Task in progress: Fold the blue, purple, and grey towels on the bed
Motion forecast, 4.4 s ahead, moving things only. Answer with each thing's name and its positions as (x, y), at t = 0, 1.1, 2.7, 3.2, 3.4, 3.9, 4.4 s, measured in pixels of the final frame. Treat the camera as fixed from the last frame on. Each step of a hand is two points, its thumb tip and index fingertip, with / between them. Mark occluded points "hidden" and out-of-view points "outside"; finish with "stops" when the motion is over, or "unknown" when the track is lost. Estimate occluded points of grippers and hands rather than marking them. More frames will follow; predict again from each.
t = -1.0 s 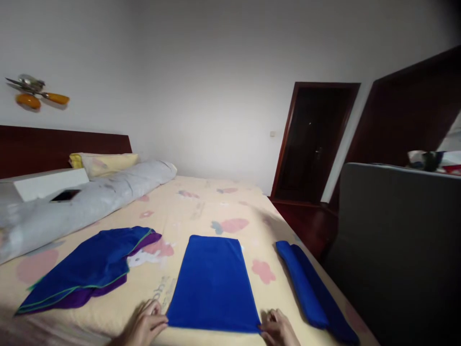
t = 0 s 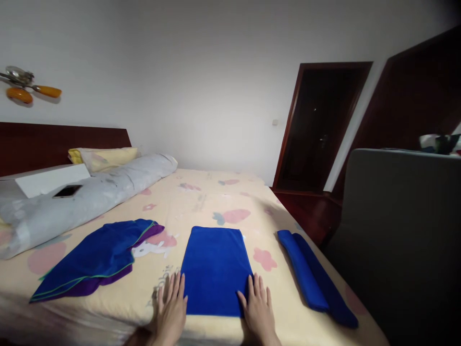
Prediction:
blue towel: (215, 270) (215, 270) (215, 270) (215, 270) (217, 269) (216, 261) (217, 260)
left hand: (185, 293)/(186, 272) (208, 249)/(209, 238) (211, 304)/(217, 281) (178, 313)/(186, 298) (171, 308)/(184, 299) (176, 281)/(182, 276) (211, 304)/(221, 284)
right hand: (235, 290)/(246, 274) (214, 251)/(212, 243) (229, 309)/(223, 287) unknown

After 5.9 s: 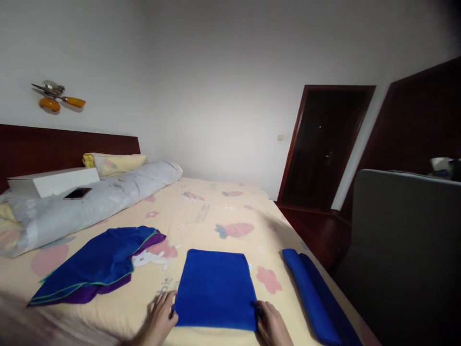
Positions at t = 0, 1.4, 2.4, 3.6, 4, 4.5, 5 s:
blue towel: (216, 287) (217, 279) (217, 276) (215, 282) (215, 286) (214, 288) (214, 281)
left hand: (166, 314)/(176, 295) (176, 293)/(182, 283) (184, 301)/(194, 281) (205, 309)/(215, 285) (185, 304)/(198, 283) (177, 287)/(179, 283) (207, 290)/(213, 271)

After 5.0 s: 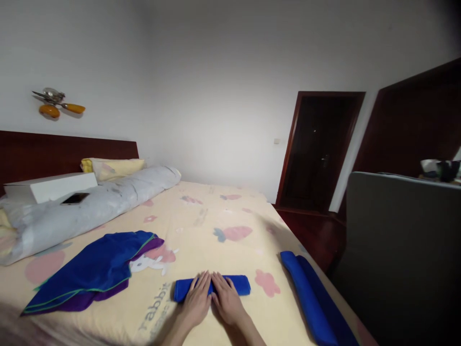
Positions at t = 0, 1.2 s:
blue towel: (212, 286) (232, 285)
left hand: (205, 296)/(211, 276) (215, 344)/(217, 322)
right hand: (216, 294)/(212, 276) (245, 246)/(236, 237)

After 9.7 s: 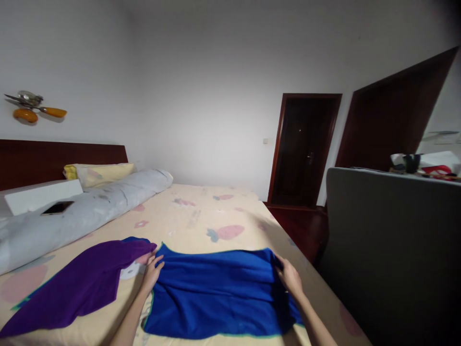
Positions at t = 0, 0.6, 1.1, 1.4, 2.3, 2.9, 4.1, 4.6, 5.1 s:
blue towel with green trim: (216, 293) (219, 302) (219, 301) (220, 300) (219, 289) (220, 293) (222, 297) stops
right hand: (277, 270)/(273, 258) (272, 265)/(271, 260) (280, 260)/(276, 255) (278, 256)/(278, 256) (266, 254)/(267, 244) (285, 281)/(284, 280) unknown

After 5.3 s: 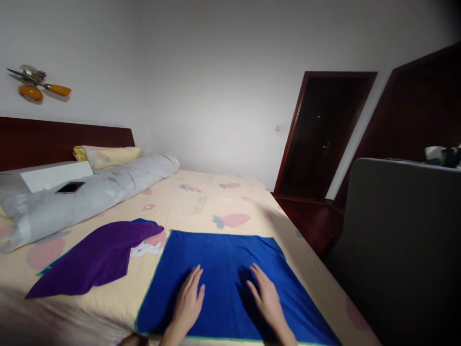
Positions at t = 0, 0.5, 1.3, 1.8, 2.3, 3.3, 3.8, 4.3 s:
blue towel with green trim: (227, 283) (227, 283) (227, 283) (226, 274) (223, 275) (226, 271) stops
left hand: (200, 286)/(202, 272) (175, 293)/(171, 274) (202, 260)/(199, 249) (192, 259)/(189, 248) (192, 258)/(189, 248) (195, 241)/(191, 234) (195, 244)/(191, 235) (202, 263)/(199, 252)
right hand: (251, 284)/(251, 271) (292, 299)/(291, 284) (240, 255)/(241, 246) (275, 246)/(277, 246) (271, 245)/(271, 242) (250, 245)/(252, 238) (252, 247)/(258, 239) (252, 266)/(253, 255)

